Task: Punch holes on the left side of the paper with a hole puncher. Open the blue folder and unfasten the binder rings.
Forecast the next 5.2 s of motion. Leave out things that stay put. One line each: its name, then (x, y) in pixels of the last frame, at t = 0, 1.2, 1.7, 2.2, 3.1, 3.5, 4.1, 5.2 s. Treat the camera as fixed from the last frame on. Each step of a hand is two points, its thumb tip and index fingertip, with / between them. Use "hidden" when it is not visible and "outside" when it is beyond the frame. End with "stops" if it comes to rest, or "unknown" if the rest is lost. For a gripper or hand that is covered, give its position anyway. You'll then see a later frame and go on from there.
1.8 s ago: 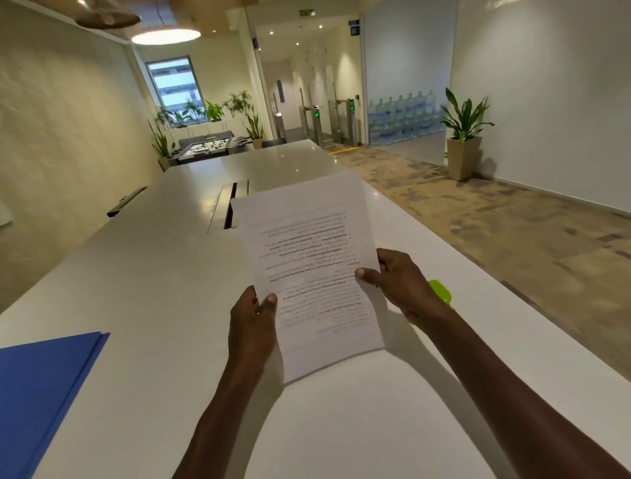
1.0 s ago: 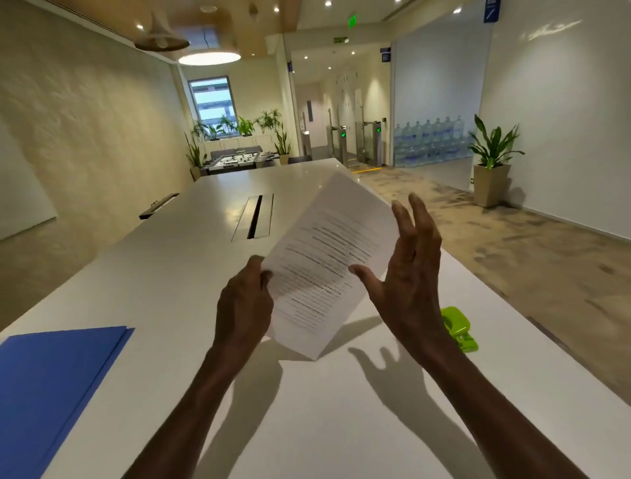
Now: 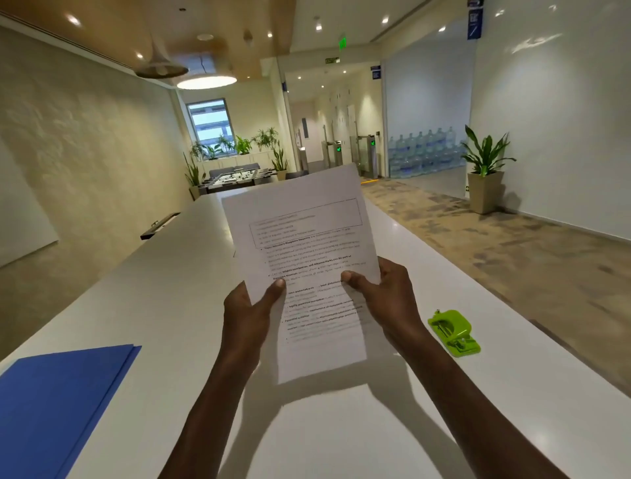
stack of printed white papers: (310, 275) (293, 342) (290, 381) (287, 388) (301, 376) stops
blue ring binder folder: (54, 405) (54, 405) (54, 405) (54, 405) (54, 405) (54, 405) outside outside
left hand: (280, 281)/(276, 271) (263, 354)/(263, 342) (239, 378)/(242, 375) (238, 378)/(234, 376) (123, 404)/(111, 388) (46, 477)/(49, 431) outside/(35, 470) outside
right hand: (344, 274)/(348, 261) (327, 345)/(334, 331) (322, 383)/(330, 367) (347, 373)/(347, 376) (185, 384)/(181, 383) (97, 446)/(79, 436) (82, 462)/(67, 451) (98, 457)/(80, 449)

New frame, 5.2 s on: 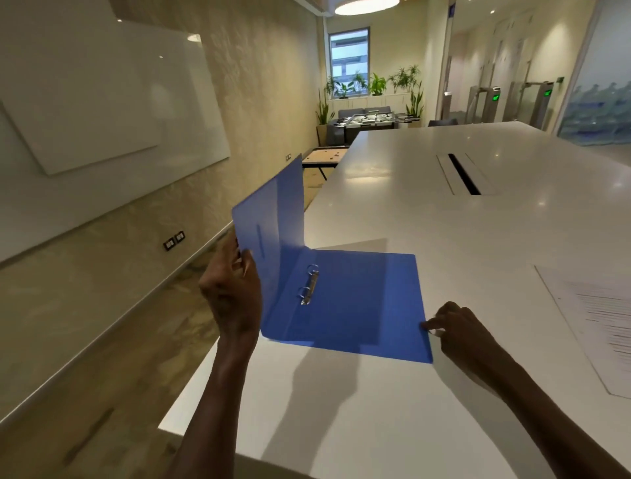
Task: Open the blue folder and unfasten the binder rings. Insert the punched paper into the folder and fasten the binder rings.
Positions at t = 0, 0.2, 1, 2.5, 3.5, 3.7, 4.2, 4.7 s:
stack of printed white papers: (601, 326) (601, 326) (601, 326) (601, 326) (601, 326) (601, 326) (601, 326) (609, 336)
blue ring binder folder: (320, 286) (314, 287) (304, 291) (308, 296) (296, 293) stops
left hand: (245, 245)/(241, 234) (226, 268)/(201, 248) (231, 301)/(183, 306) (300, 290)/(297, 289) (384, 286)/(387, 283) (443, 295)/(444, 293) (560, 315)/(559, 307) (611, 333)/(571, 315)
right hand: (449, 334)/(422, 322) (447, 330)/(423, 324) (407, 302)/(407, 306) (311, 288)/(310, 294) (437, 286)/(432, 295) (507, 292)/(500, 299) outside outside

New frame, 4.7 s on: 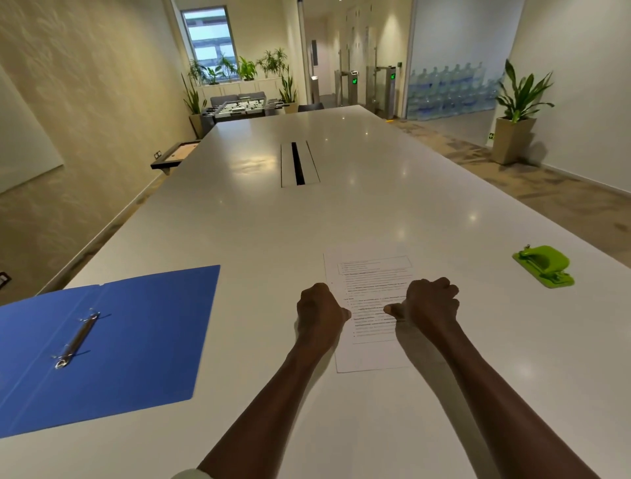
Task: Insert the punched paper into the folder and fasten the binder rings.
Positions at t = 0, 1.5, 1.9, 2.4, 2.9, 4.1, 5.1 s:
stack of printed white papers: (375, 304) (373, 304) (380, 304) (367, 277) (361, 235) (243, 272) (100, 323)
left hand: (353, 310)/(329, 301) (352, 314)/(331, 302) (347, 312)/(333, 309) (337, 266)/(309, 265) (327, 254)/(316, 243) (218, 300)/(220, 286) (79, 302)/(71, 315)
right hand: (384, 307)/(420, 300) (372, 309)/(396, 293) (394, 275)/(418, 284) (399, 265)/(396, 252) (388, 256)/(394, 240) (286, 256)/(288, 243) (141, 297)/(150, 280)

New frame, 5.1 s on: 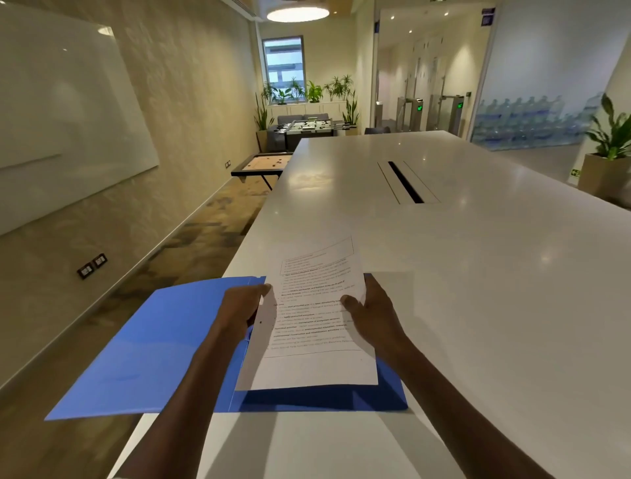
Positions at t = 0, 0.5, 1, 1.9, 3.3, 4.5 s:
stack of printed white papers: (311, 316) (304, 323) (307, 323) (307, 328) (310, 337) (310, 337)
blue ring binder folder: (202, 341) (202, 341) (202, 341) (202, 341) (202, 341) (241, 344)
left hand: (271, 291)/(267, 303) (265, 295)/(263, 309) (266, 295)/(269, 300) (260, 328)/(258, 329) (241, 333)/(244, 337) (247, 327)/(250, 332)
right hand: (347, 296)/(349, 280) (339, 302)/(341, 292) (341, 304)/(345, 293) (343, 307)/(347, 298) (277, 321)/(274, 330) (261, 329)/(268, 335)

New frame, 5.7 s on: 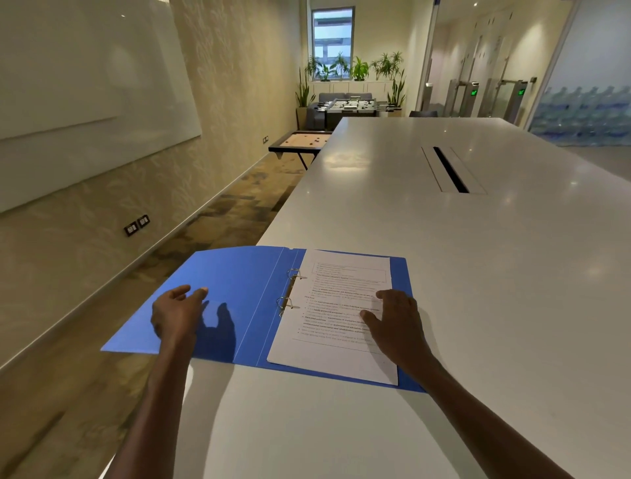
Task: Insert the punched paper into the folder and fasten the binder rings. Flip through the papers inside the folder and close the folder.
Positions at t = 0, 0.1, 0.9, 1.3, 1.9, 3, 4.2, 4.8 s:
stack of printed white papers: (338, 311) (338, 311) (338, 311) (341, 310) (340, 308) (336, 294) (308, 306) (316, 309)
left hand: (206, 287)/(190, 288) (204, 291)/(184, 291) (291, 318)/(263, 302) (310, 326)/(274, 309) (307, 344)/(292, 328) (343, 302)/(336, 303) (187, 288)/(176, 292) (336, 293)/(327, 288)
right hand: (363, 309)/(379, 293) (363, 310)/(379, 296) (368, 334)/(383, 322) (358, 376)/(383, 341) (387, 331)/(392, 314) (331, 328)/(351, 302) (352, 330)/(370, 307) (345, 336)/(369, 311)

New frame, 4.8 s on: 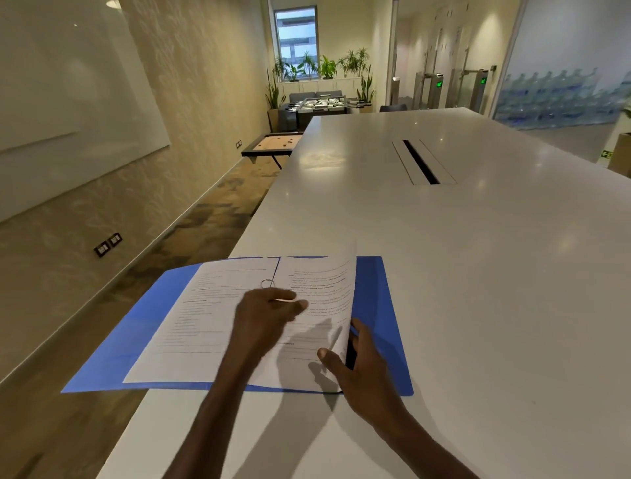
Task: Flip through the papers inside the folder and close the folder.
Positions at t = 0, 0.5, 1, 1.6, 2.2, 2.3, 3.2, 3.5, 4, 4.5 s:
stack of printed white papers: (291, 321) (289, 309) (288, 310) (285, 315) (274, 313) (274, 315) (280, 317) (278, 309) stops
left hand: (308, 303)/(299, 298) (335, 332)/(331, 331) (335, 325)/(326, 325) (273, 284)/(260, 281) (152, 286)/(138, 284) (150, 295)/(135, 296) (283, 300)/(275, 294) (329, 318)/(318, 310) (334, 338)/(326, 332) (321, 320)/(315, 315)

